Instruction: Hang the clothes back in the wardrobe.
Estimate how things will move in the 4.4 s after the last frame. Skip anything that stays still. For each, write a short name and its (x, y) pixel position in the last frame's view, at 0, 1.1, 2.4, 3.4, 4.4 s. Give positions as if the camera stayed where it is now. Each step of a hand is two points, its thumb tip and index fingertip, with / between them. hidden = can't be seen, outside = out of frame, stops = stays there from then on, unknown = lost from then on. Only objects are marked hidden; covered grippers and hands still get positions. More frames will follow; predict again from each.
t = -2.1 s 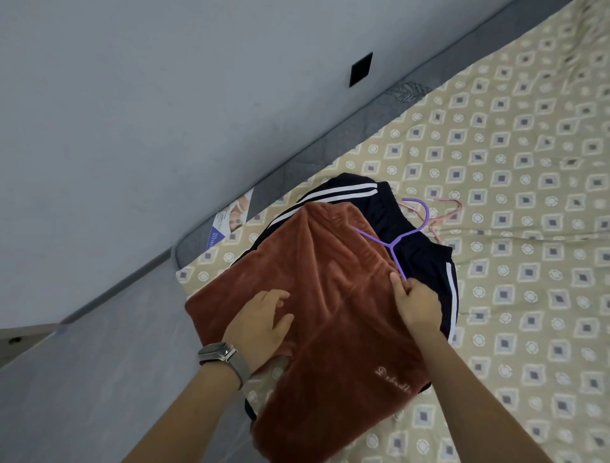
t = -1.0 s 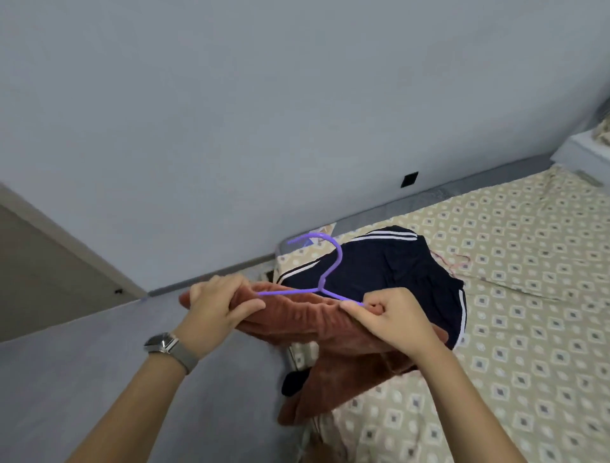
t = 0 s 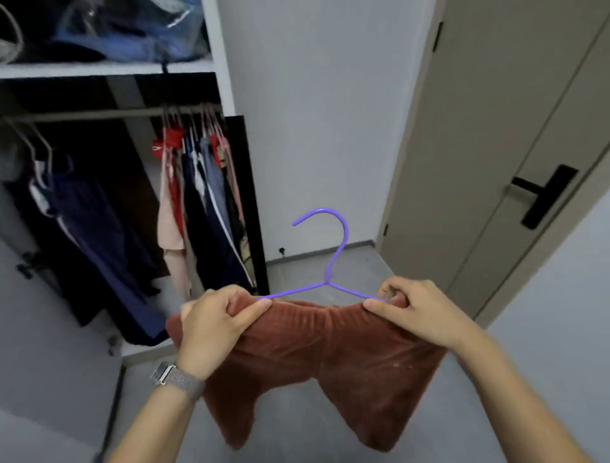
rust-brown velour pants on purple hanger: (322, 348) outside (62, 192) (71, 192) (58, 173)
bunch of dark clothes on white hangers: (91, 243) (91, 243) (63, 221) (52, 202) (19, 176)
left hand: (268, 297)/(254, 301) outside (21, 183)/(31, 181) (17, 176)/(27, 177) (114, 182)/(124, 178)
right hand: (370, 303)/(383, 303) (35, 224)/(65, 247) (71, 156)/(70, 166) (67, 161)/(72, 174) (137, 199)/(148, 197)

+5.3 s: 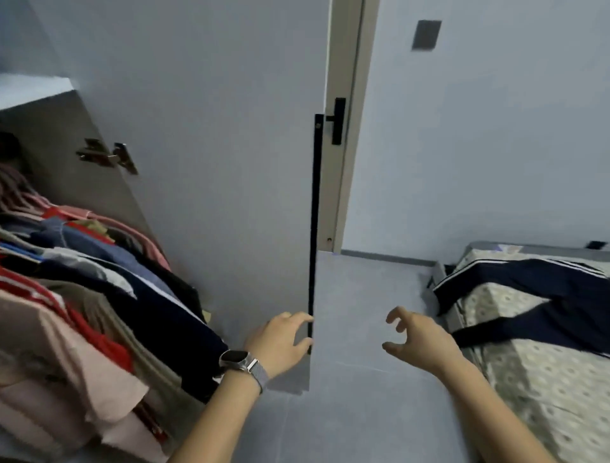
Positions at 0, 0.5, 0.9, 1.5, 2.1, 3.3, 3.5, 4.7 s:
navy white-striped track pants on pink hanger: (562, 296) (562, 296) (562, 296) (562, 296) (562, 296) (574, 308) (573, 312) (601, 290)
left hand: (312, 334)/(316, 313) (470, 323)/(471, 306) (571, 321)/(568, 306) (579, 260)/(580, 253) (577, 241)/(579, 238) (578, 285)/(584, 284) (580, 288)/(587, 286) outside
right hand: (382, 342)/(386, 319) (540, 358)/(545, 340) outside outside outside outside outside outside

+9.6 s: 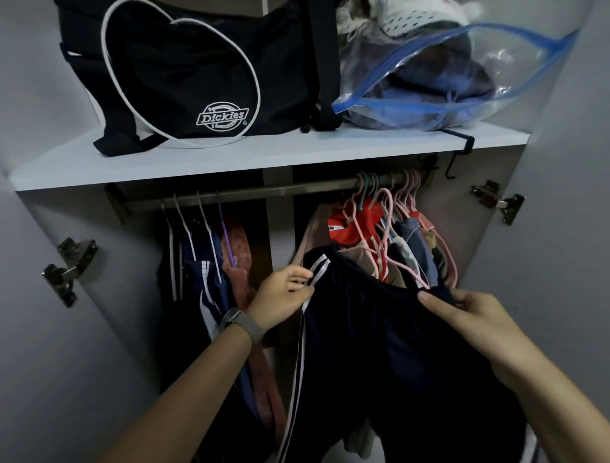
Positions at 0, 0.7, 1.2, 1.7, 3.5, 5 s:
rust-brown velour pants on purple hanger: (244, 291) (244, 291) (244, 291) (244, 291) (195, 353) (184, 346)
navy white-striped track pants on pink hanger: (386, 368) (307, 300) (287, 303) (277, 324) (236, 312) (214, 319)
bunch of dark clothes on white hangers: (195, 305) (206, 328) (205, 328) (205, 324) (163, 311) (154, 326)
left hand: (314, 285)/(314, 273) (233, 292)/(236, 283) (226, 293)/(228, 284) (235, 301)/(238, 291) (232, 265)/(235, 251) (210, 269)/(218, 252)
right hand: (415, 294)/(417, 310) (298, 244)/(298, 256) (270, 236)/(270, 248) (251, 260)/(258, 257) (316, 303)/(313, 285) (213, 313)/(214, 275)

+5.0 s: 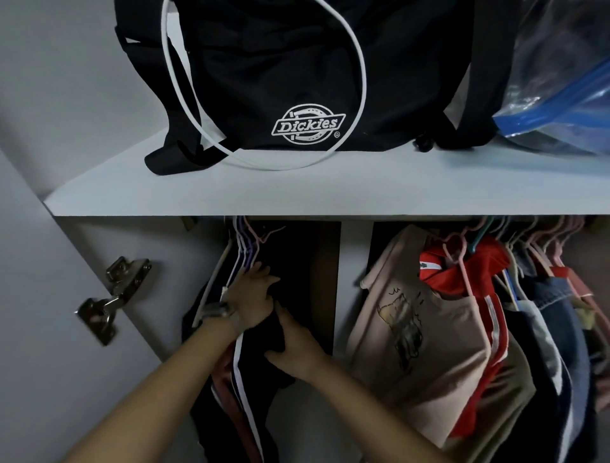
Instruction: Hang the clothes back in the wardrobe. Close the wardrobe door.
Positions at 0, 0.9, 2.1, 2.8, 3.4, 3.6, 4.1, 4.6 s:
rust-brown velour pants on purple hanger: (227, 387) (240, 390) stops
navy white-striped track pants on pink hanger: (267, 344) (279, 350) stops
bunch of dark clothes on white hangers: (208, 334) (212, 352) stops
left hand: (269, 294)/(280, 273) (352, 438)/(358, 391) unknown
right hand: (264, 350)/(273, 301) outside/(464, 462) unknown

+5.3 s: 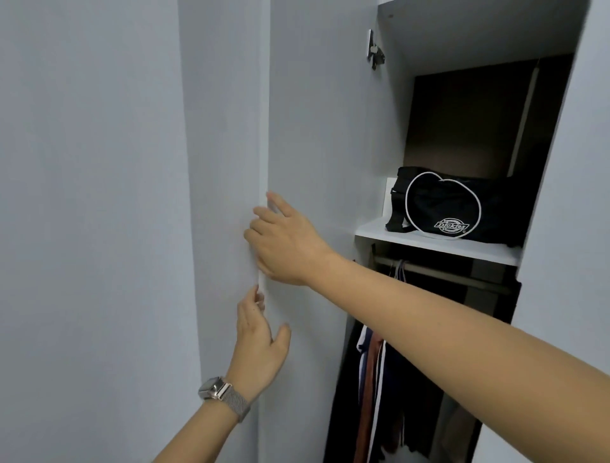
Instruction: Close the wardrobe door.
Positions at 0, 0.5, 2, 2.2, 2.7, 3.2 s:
plain white wardrobe door: (310, 239) (320, 239) (430, 228) (430, 227) (426, 217) (421, 216)
left hand: (282, 324)/(259, 284) (276, 319)/(289, 311) (462, 318)/(478, 285) (459, 315)/(482, 281) (450, 307)/(479, 274) (443, 321)/(469, 295)
right hand: (262, 245)/(260, 235) (286, 267)/(288, 259) (496, 270)/(511, 212) (502, 268)/(520, 214) (506, 262)/(534, 214) (506, 263)/(538, 216)

